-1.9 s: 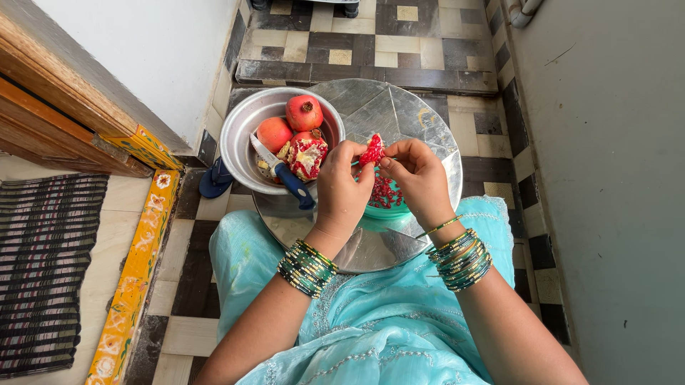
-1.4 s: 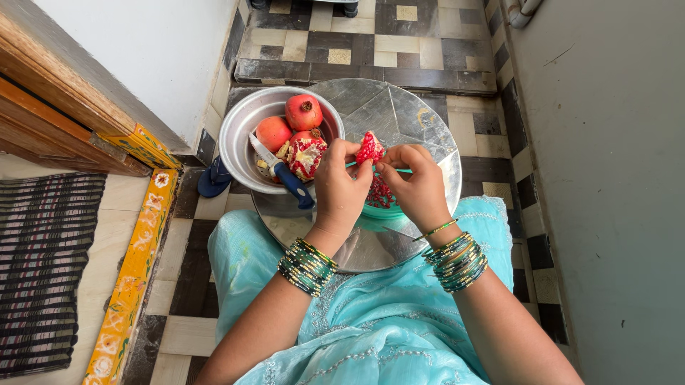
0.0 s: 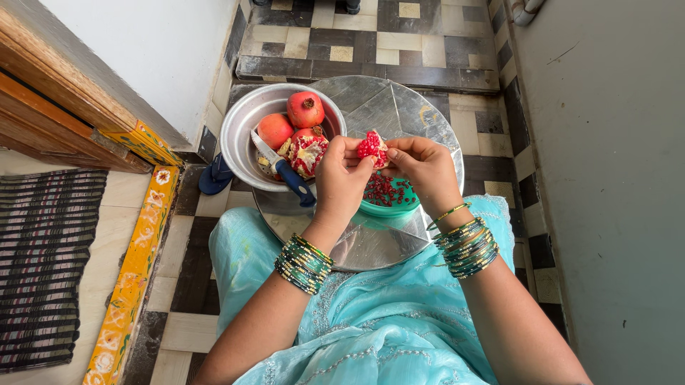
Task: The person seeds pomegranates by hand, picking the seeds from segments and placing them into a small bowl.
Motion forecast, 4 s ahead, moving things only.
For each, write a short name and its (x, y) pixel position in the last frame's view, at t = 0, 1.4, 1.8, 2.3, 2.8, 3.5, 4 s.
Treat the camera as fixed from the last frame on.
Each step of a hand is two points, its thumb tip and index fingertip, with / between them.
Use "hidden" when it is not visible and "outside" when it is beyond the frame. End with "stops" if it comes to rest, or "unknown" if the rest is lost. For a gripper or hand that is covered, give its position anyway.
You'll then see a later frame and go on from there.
small pomegranate segment: (372, 149) (385, 156) (384, 159) (386, 149) stops
left hand: (372, 157)/(364, 145) (373, 157)/(377, 150) (374, 157)/(374, 154) (370, 150)/(369, 146) (379, 153)/(378, 151) (374, 148)/(375, 144) (376, 150)/(378, 145)
right hand: (393, 150)/(385, 147) (389, 161)/(388, 140) (393, 158)/(385, 143) (390, 159)/(397, 139) (392, 151)/(388, 145) stops

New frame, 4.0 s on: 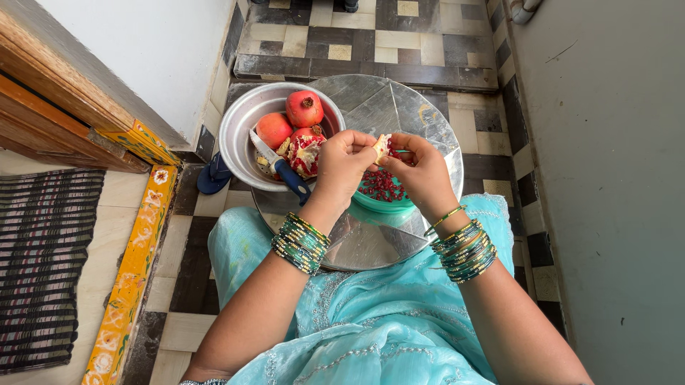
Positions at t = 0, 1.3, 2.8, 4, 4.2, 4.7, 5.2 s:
small pomegranate segment: (384, 148) (378, 142) (372, 155) stops
left hand: (375, 149)/(377, 144) (360, 144)/(361, 132) (372, 160)/(375, 142) (372, 157)/(375, 142) (374, 159)/(376, 142) stops
right hand: (384, 160)/(389, 139) (399, 168)/(391, 165) (393, 154)/(383, 149) (395, 150)/(386, 147) (400, 147)/(388, 145) (399, 145)/(386, 145) (393, 146)/(386, 147)

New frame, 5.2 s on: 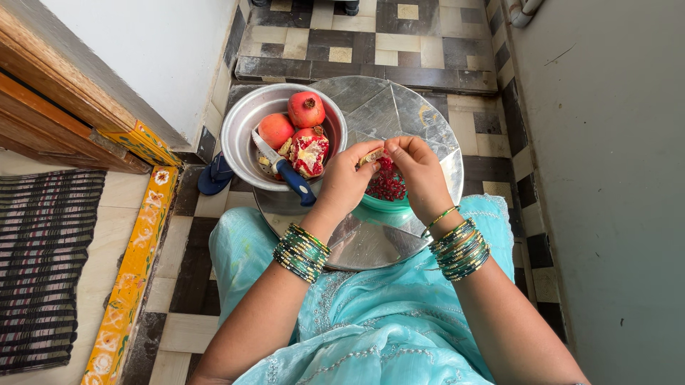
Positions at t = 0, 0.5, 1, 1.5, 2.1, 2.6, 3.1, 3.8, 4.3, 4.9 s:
left hand: (377, 164)/(382, 142) (378, 164)/(382, 145) (377, 165)/(380, 148) (373, 158)/(370, 141) (376, 155)/(381, 141) (375, 152)/(379, 140) (374, 148)/(380, 137) (374, 148)/(377, 134) stops

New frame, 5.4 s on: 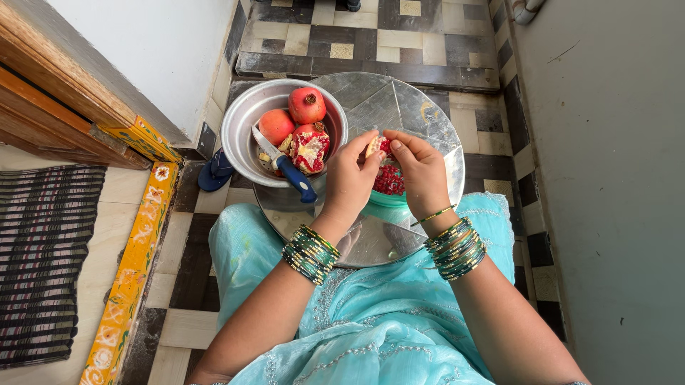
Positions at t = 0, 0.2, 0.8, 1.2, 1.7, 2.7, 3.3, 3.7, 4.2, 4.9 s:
right hand: (396, 143)/(385, 133) (398, 142)/(387, 138) (397, 140)/(386, 139) (395, 146)/(385, 140) (409, 146)/(399, 136) (389, 145)/(383, 135) (396, 143)/(385, 134) (396, 144)/(386, 135) (393, 146)/(384, 137) (397, 143)/(388, 145)

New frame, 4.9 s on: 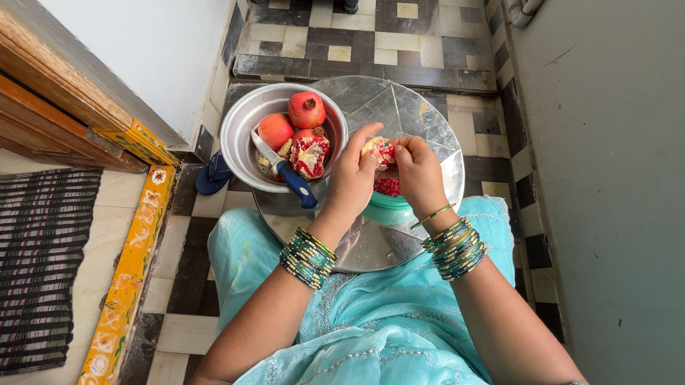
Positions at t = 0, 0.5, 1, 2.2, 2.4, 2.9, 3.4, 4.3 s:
left hand: (371, 153)/(378, 128) (383, 158)/(389, 138) (380, 165)/(374, 126) (385, 164)/(386, 142) (379, 153)/(375, 133) (373, 146)/(382, 137) (382, 155)/(381, 134) (386, 156)/(390, 141)
right hand: (398, 145)/(389, 146) (395, 161)/(394, 144) (392, 163)/(388, 154) (397, 159)/(399, 134) (403, 151)/(401, 129) (405, 146)/(399, 131) (401, 162)/(401, 136) (400, 146)/(389, 142)

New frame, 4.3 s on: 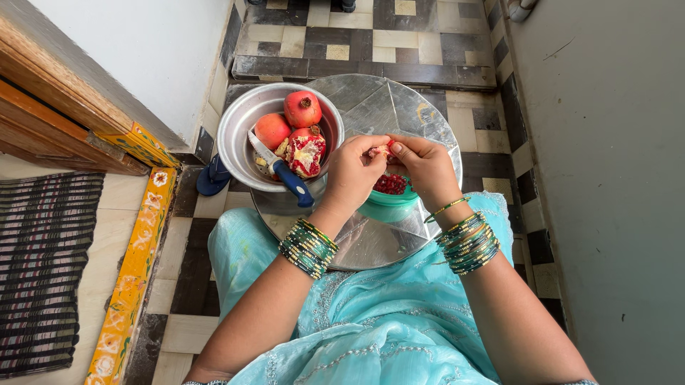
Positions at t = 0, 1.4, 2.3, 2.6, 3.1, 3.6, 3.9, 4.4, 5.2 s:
left hand: (383, 154)/(386, 139) (378, 151)/(383, 136) (378, 144)/(385, 136) (376, 132)/(384, 136) (392, 146)/(396, 139) (392, 146)/(387, 143) (390, 146)/(387, 145) (388, 145)/(389, 142) (371, 137)/(378, 139)
right hand: (397, 143)/(385, 139) (396, 146)/(386, 146) (399, 141)/(386, 145) (401, 142)/(385, 146) (403, 142)/(389, 145) (405, 146)/(389, 150) (400, 147)/(388, 150) (397, 149)/(387, 147) (407, 156)/(391, 149)

